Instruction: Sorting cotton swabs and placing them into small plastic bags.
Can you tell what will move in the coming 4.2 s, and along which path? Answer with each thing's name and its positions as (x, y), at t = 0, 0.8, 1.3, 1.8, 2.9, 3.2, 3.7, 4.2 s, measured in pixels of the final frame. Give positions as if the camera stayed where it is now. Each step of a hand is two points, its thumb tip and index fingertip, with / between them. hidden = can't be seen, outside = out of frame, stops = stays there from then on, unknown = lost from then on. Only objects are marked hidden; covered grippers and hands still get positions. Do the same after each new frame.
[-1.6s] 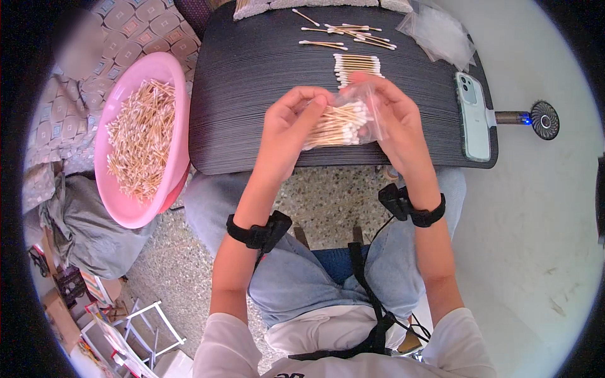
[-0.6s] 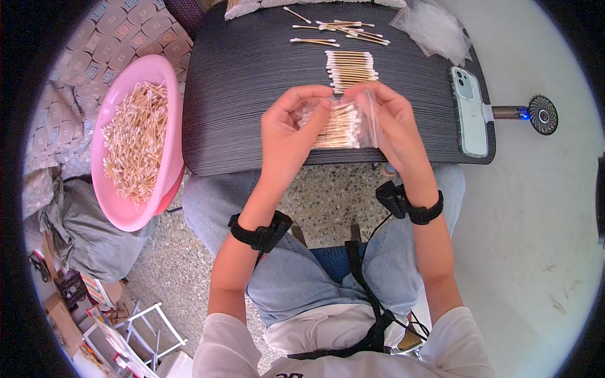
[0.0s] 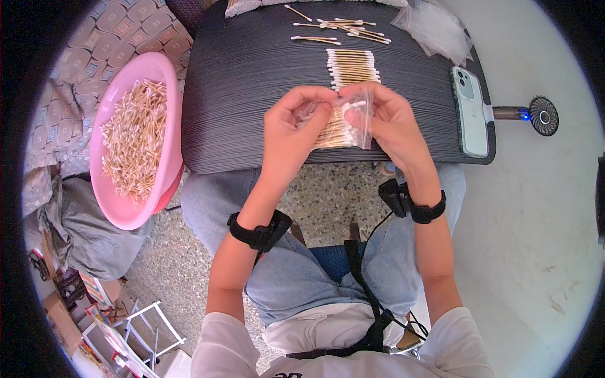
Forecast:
clear zip bag of cotton swabs: (336, 124) (328, 112) (328, 120) (295, 113) (259, 102) stops
large bunch of cotton swabs: (354, 76) (354, 76) (354, 76) (354, 76) (362, 89) (359, 95) (366, 110) (364, 118)
left hand: (330, 107)/(332, 94) (324, 96)/(318, 78) (311, 93)/(312, 84) (282, 89)/(277, 74) (349, 104)/(352, 76) (346, 108)/(358, 82) (346, 123)/(347, 112) (342, 125)/(345, 112)
right hand: (349, 115)/(338, 91) (361, 99)/(346, 77) (345, 108)/(345, 95) (326, 121)/(334, 87) (361, 104)/(362, 76) (363, 105)/(361, 77) (364, 116)/(366, 103) (368, 122)/(367, 112)

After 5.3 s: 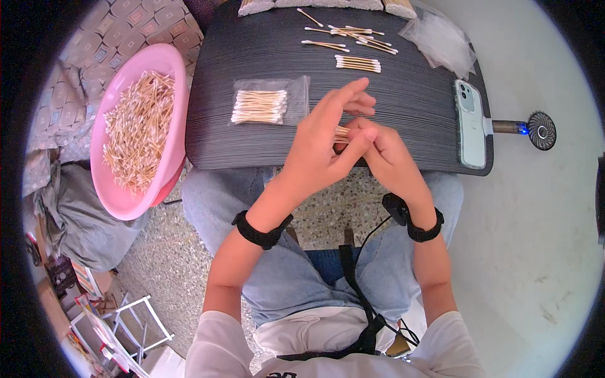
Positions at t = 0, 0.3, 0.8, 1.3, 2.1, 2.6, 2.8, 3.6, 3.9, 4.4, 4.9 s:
clear zip bag of cotton swabs: (267, 103) (267, 103) (267, 103) (279, 110) (291, 114) (291, 115) (292, 115) (293, 112) (294, 112) (294, 109) (305, 109)
large bunch of cotton swabs: (344, 135) (343, 142) (330, 119) (342, 105) (328, 117) (330, 114) (333, 113) (329, 107) (331, 105) hidden hidden
left hand: (372, 130)/(365, 81) (341, 115)/(330, 120) (317, 98)/(307, 100) (313, 124)/(302, 101) (313, 114)/(314, 106) (322, 120)/(319, 109) (320, 116)/(319, 105) (326, 116)/(325, 100) (326, 114)/(325, 100) (324, 111)/(325, 96) (317, 108)/(319, 87)
right hand: (348, 134)/(342, 132) (342, 131)/(330, 143) (329, 133)/(339, 126) (345, 114)/(354, 118) (328, 127)/(343, 131) (325, 121)/(336, 116) (327, 121)/(341, 108) (332, 118)/(335, 106) (340, 119)/(343, 108) (336, 110)/(335, 101) (331, 101)/(336, 98)

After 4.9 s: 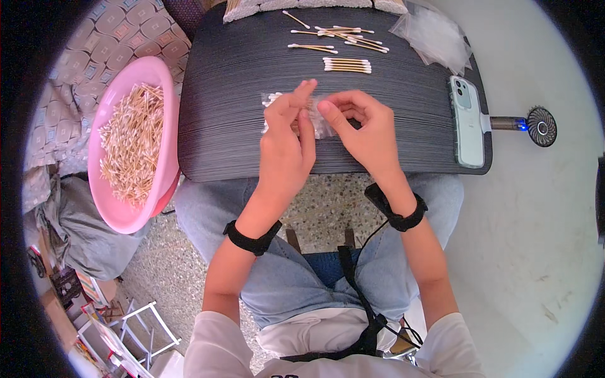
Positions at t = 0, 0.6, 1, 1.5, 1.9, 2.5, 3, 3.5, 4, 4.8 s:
clear zip bag of cotton swabs: (297, 115) (331, 118) (332, 109) (327, 120) (329, 121) (349, 117) (339, 126) (338, 122) (351, 126) (333, 112)
left hand: (309, 114)/(310, 92) (334, 123)/(326, 95) (328, 113)/(329, 92) (310, 106)/(324, 107) (313, 106)/(333, 95) (330, 111)/(335, 97) (324, 106)/(329, 105) (320, 102)/(317, 98) (332, 113)/(329, 104) (334, 123)/(332, 101)
right hand: (322, 107)/(328, 102) (341, 103)/(340, 83) (336, 108)/(345, 69) (327, 120)/(332, 87) (325, 114)/(319, 84) (373, 89)/(342, 73) (342, 105)/(329, 82) (337, 110)/(341, 79) (343, 108)/(347, 80) (352, 106)/(344, 80)

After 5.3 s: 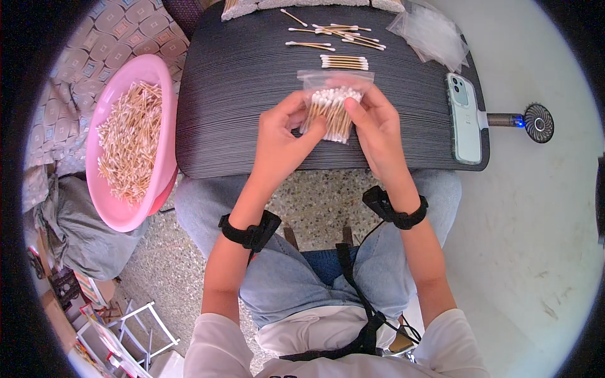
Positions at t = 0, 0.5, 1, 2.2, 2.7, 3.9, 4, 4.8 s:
clear zip bag of cotton swabs: (332, 109) (332, 109) (332, 115) (327, 121) (334, 131) (301, 117) (304, 118) (311, 120)
small bunch of cotton swabs: (344, 62) (344, 62) (344, 62) (344, 62) (344, 62) (344, 62) (344, 62) (355, 85)
left hand: (322, 120)/(325, 96) (325, 114)/(321, 88) (326, 111)/(317, 96) (310, 93)/(319, 91) (320, 107)/(319, 102) (281, 96)/(281, 84) (283, 97)/(284, 86) (295, 95)/(298, 88)
right hand: (343, 101)/(334, 82) (342, 103)/(330, 79) (340, 102)/(326, 86) (352, 95)/(341, 95) (341, 106)/(347, 76) (353, 89)/(361, 60) (353, 88)/(360, 59) (358, 91)/(365, 89)

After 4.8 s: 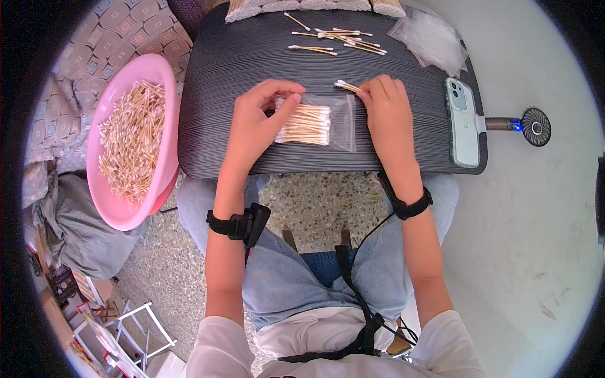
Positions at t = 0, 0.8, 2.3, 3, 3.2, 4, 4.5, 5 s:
clear zip bag of cotton swabs: (312, 123) (324, 125) (323, 127) (318, 125) stops
small bunch of cotton swabs: (355, 89) (377, 109) (341, 114) (343, 117) (337, 117) (335, 126) (335, 126) hidden
left hand: (297, 98)/(299, 92) (346, 135)/(344, 101) (331, 109)/(331, 103) (333, 117)/(335, 107) (332, 118)/(333, 109) (329, 123)/(331, 114) stops
right hand: (358, 95)/(365, 93) (384, 113)/(380, 107) (352, 128)/(347, 113) (344, 121)/(349, 114) (353, 128)/(355, 120) (349, 128)/(348, 109) (343, 129)/(343, 112) (338, 125)/(342, 113)

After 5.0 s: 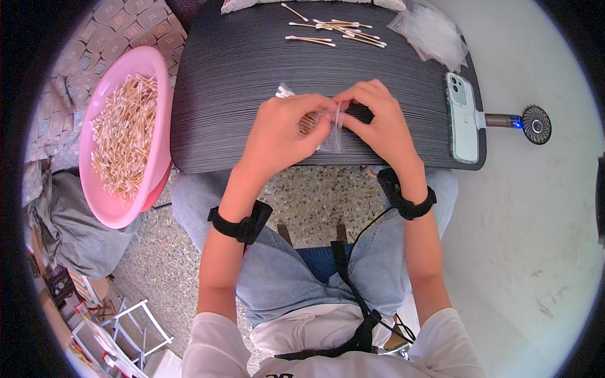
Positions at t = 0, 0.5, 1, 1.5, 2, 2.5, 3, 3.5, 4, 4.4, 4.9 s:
clear zip bag of cotton swabs: (313, 122) (318, 117) (343, 109) (336, 96) (341, 101) (339, 109) (335, 108) (331, 106) (262, 94) (267, 93) (270, 96)
single cotton swab: (294, 12) (294, 12) (294, 12) (294, 12) (294, 12) (294, 12) (294, 12) (294, 12) (294, 12) (294, 12) (309, 17)
left hand: (326, 120)/(330, 109) (312, 95)/(322, 69) (328, 108)/(333, 92) (342, 104)/(337, 73) (343, 111)/(343, 87) (335, 109)/(340, 95) (327, 92)/(338, 87) (312, 82)/(327, 82) (253, 61)/(239, 53) (258, 64)/(243, 49) (259, 68)/(247, 55)
right hand: (335, 118)/(339, 106) (342, 102)/(342, 90) (387, 78)/(372, 57) (342, 98)/(343, 71) (346, 100)/(347, 82) (343, 102)/(342, 87) (351, 89)/(344, 71) (352, 87)/(345, 69) (340, 82)/(357, 49) (315, 88)/(313, 38) (310, 30)/(316, 22)

